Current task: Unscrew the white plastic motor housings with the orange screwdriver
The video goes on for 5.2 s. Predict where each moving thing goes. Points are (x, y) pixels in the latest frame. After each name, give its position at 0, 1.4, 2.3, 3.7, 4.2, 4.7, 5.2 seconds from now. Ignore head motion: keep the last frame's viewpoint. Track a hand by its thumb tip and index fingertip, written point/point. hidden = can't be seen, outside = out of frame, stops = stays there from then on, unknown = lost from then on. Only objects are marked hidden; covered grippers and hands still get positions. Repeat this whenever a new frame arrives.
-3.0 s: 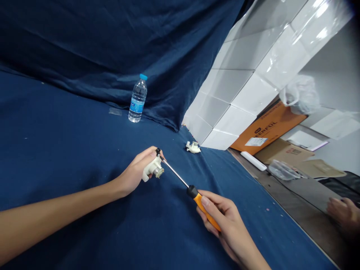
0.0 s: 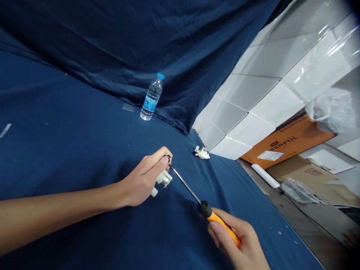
orange and black screwdriver: (205, 209) (212, 196) (209, 199) (220, 198) (215, 203) (197, 208) (196, 209)
white plastic motor housing: (162, 178) (166, 164) (159, 164) (187, 197) (172, 186) (159, 173) (160, 174)
left hand: (170, 156)/(171, 169) (170, 155)/(176, 161) (160, 152)/(165, 157) (186, 176)/(196, 184) (181, 164)/(182, 174) (171, 153)/(169, 167) (171, 152)/(170, 167)
right hand: (208, 221)/(198, 214) (215, 199)/(204, 204) (214, 201)/(201, 207) (196, 218)/(207, 207) (203, 214)/(202, 208) (193, 219)/(190, 208) (195, 218)/(187, 211)

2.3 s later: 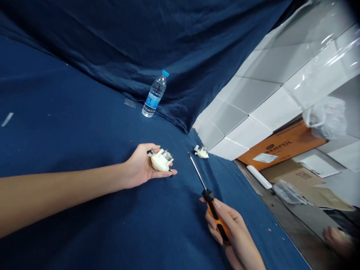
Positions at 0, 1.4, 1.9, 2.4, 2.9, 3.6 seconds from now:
orange and black screwdriver: (208, 196) (219, 194) (214, 199) (196, 204) (196, 205) (199, 203)
white plastic motor housing: (161, 160) (188, 193) (175, 182) (162, 169) stops
left hand: (164, 148)/(168, 154) (189, 172)/(197, 181) (184, 161)/(184, 171) (175, 150)/(171, 164) (174, 149)/(172, 164) (172, 147)/(171, 165)
right hand: (213, 198)/(200, 203) (196, 212)/(206, 203) (202, 209)/(202, 204) (193, 213)/(189, 204) (195, 212)/(186, 206) (213, 216)/(197, 203)

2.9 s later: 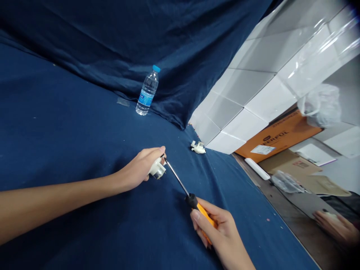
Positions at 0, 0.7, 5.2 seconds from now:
right hand: (190, 208)/(183, 202) (209, 211)/(192, 199) (206, 216)/(195, 192)

